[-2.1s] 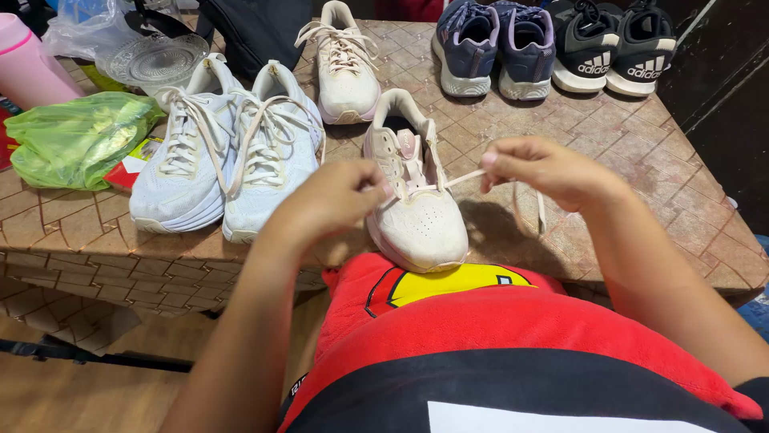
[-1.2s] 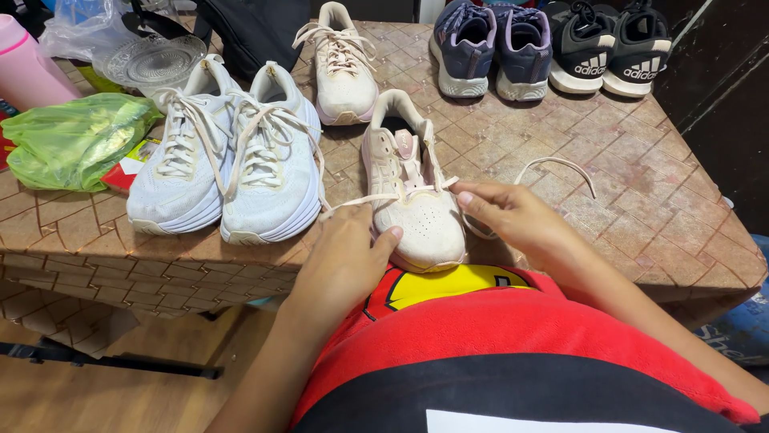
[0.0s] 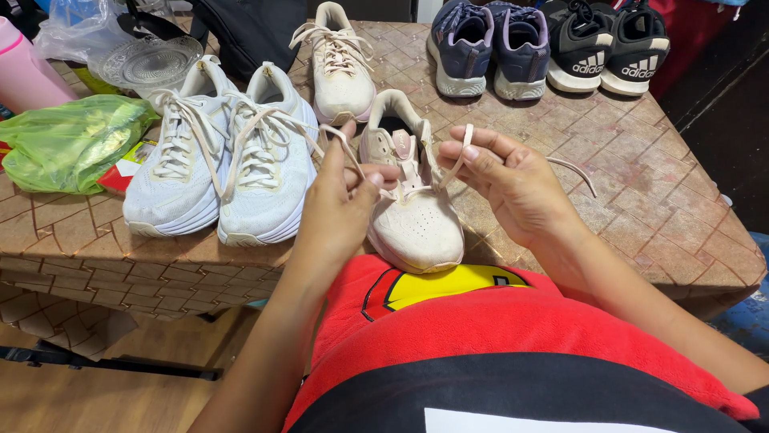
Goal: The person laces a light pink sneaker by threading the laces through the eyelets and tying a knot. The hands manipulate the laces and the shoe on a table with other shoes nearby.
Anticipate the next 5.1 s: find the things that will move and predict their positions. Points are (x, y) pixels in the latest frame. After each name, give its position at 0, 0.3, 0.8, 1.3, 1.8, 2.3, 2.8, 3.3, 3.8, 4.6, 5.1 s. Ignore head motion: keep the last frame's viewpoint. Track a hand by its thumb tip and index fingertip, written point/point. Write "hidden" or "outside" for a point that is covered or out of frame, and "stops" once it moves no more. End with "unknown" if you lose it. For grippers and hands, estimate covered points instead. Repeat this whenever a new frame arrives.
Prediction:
light pink shoelace: (421, 189) (418, 184) (420, 185) (436, 155) (434, 152) (432, 149) (423, 161) (404, 165) (447, 148) (424, 157) (449, 165)
left hand: (381, 175)/(354, 121) (368, 123)/(359, 84) (331, 83)/(362, 89) (394, 105)/(413, 93) (429, 166)/(440, 173) (385, 175)/(401, 184) (377, 145)/(386, 132) (347, 96)/(375, 95) outside (305, 114)/(313, 103) (423, 154)/(414, 162)
right hand: (469, 150)/(456, 133) (438, 150)/(427, 128) (453, 125)/(441, 112) (439, 105)/(430, 83) (508, 68)/(500, 61) (628, 44)/(613, 32) (484, 94)/(468, 98) (415, 161)/(403, 178) (474, 133)/(463, 140) (453, 141)/(445, 140) (458, 135)/(436, 136)

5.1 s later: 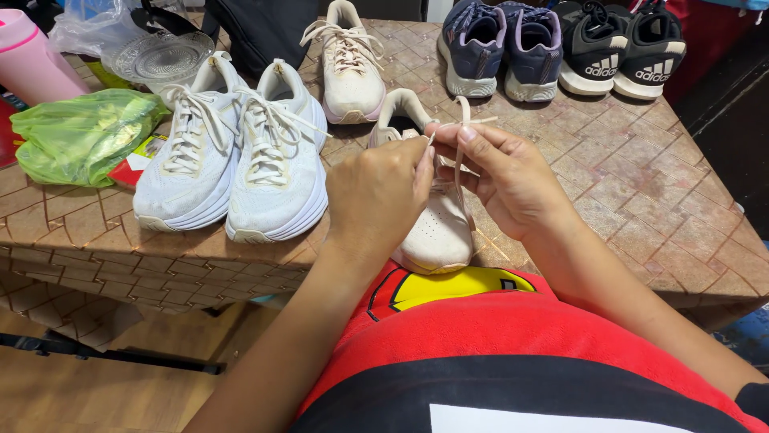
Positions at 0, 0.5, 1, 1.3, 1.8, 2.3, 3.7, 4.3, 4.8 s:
light pink shoelace: (457, 162) (453, 162) (447, 164) (446, 165) (427, 156) (404, 181) (450, 156) (424, 177) (428, 180)
left hand: (431, 151)/(421, 160) (426, 144)/(408, 134) (418, 114)/(406, 127) (435, 124)/(420, 142) (428, 126)/(415, 155) (397, 118)/(392, 134) (455, 79)/(444, 101) (423, 66)/(432, 71) (420, 69)/(425, 76)
right hand: (466, 133)/(444, 133) (449, 136)/(428, 123) (466, 122)/(454, 102) (444, 140)/(437, 126) (431, 160)/(425, 140) (414, 150)/(396, 124) (460, 47)/(450, 52) (442, 96)/(425, 106) (442, 102)/(422, 107)

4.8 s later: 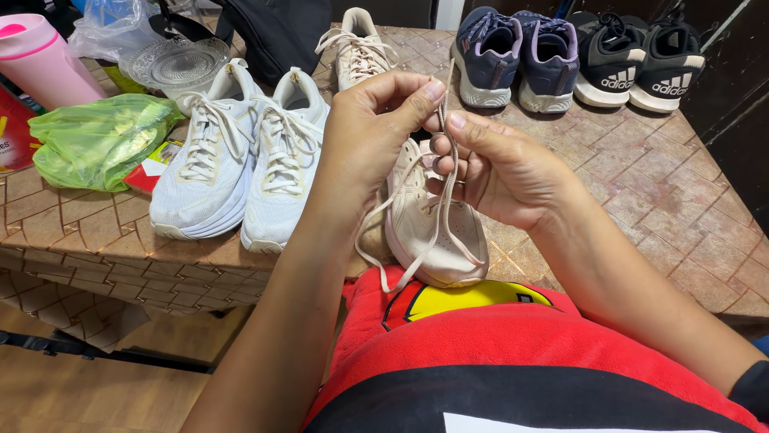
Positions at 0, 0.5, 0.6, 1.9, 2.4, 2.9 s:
light pink shoelace: (442, 198) (455, 202) (455, 203) (477, 189) (469, 182) (468, 175)
left hand: (436, 87)/(441, 93) (436, 87)/(438, 94) (436, 86)/(437, 93) (452, 110)/(484, 120) (459, 105)/(493, 113) (464, 102)/(475, 100)
right hand: (458, 120)/(437, 124) (456, 115)/(428, 136) (452, 120)/(424, 139) (502, 75)/(485, 104) (497, 88)/(479, 105) (509, 80)/(485, 95)

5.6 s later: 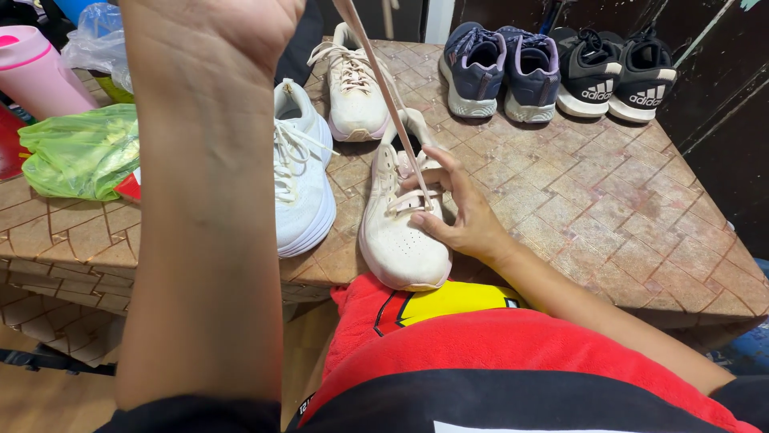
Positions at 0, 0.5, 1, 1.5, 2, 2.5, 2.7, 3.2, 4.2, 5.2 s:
light pink shoelace: hidden (397, 123) (410, 139) (408, 174) (429, 188) (421, 175) (415, 165) (431, 166) (451, 187) (441, 175)
right hand: (412, 220)/(424, 147) (408, 231)/(441, 189) (401, 228)/(416, 207) (415, 204)/(412, 200) (444, 190)/(438, 207) (473, 136)/(449, 147) (488, 114)/(470, 112) (459, 152)/(436, 148) (509, 93)/(481, 105) (512, 114)/(494, 124)

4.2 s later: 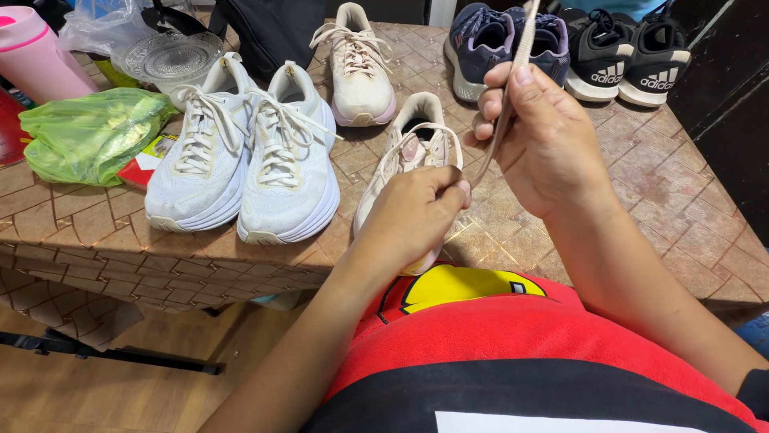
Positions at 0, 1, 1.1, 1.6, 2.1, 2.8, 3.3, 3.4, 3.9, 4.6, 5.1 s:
light pink sneaker, partly laced: (405, 178) (405, 178) (405, 178) (405, 178) (405, 178) (405, 178) (405, 178) (405, 178) (405, 178) (405, 178) (463, 168)
light pink shoelace: (461, 168) (450, 157) (444, 149) (451, 161) (456, 168) (479, 120) (461, 101) (468, 98) (503, 130) (517, 141) (561, 121)
left hand: (464, 185)/(464, 197) (435, 166)/(440, 178) (428, 156)/(437, 176) (433, 168)/(438, 184) (440, 175)/(444, 190) (468, 122)/(474, 151) outside outside/(532, 1) (526, 34)/(544, 53) (509, 96)/(496, 71) (440, 232)/(423, 114)
right hand: (524, 70)/(495, 83) (525, 95)/(506, 105) (521, 98)/(491, 104) (540, 100)/(544, 100) (571, 84)/(546, 101) (640, 53)/(572, 68) (522, 44)/(504, 36) (535, 23)/(535, 22) (535, 69)/(508, 76) (571, 59)/(543, 76) outside

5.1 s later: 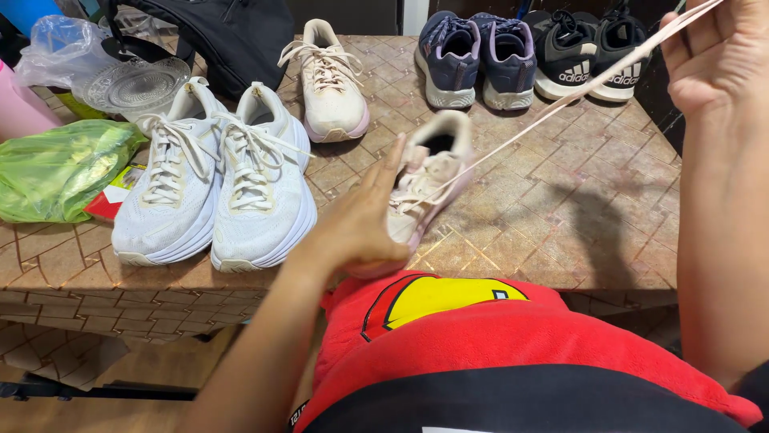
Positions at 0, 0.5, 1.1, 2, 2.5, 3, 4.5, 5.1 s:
light pink sneaker, partly laced: (415, 192) (433, 194) (429, 198) (433, 200) (438, 198) (424, 202) stops
light pink shoelace: (529, 126) (546, 121) (521, 141) (525, 127) (527, 136) (425, 169) (523, 135) (406, 179)
left hand: (415, 247)/(389, 131) (391, 240)/(371, 147) (357, 239)/(370, 155) (401, 163)/(399, 117) (397, 198)/(391, 187) (394, 209)/(390, 199) (417, 204)/(394, 176) (393, 209)/(384, 209)
right hand: outside outside (612, 62)/(595, 80) (734, 20)/(706, 35) (737, 30)/(703, 49) (434, 177)/(427, 181) outside/(763, 23) (425, 167)/(424, 169)

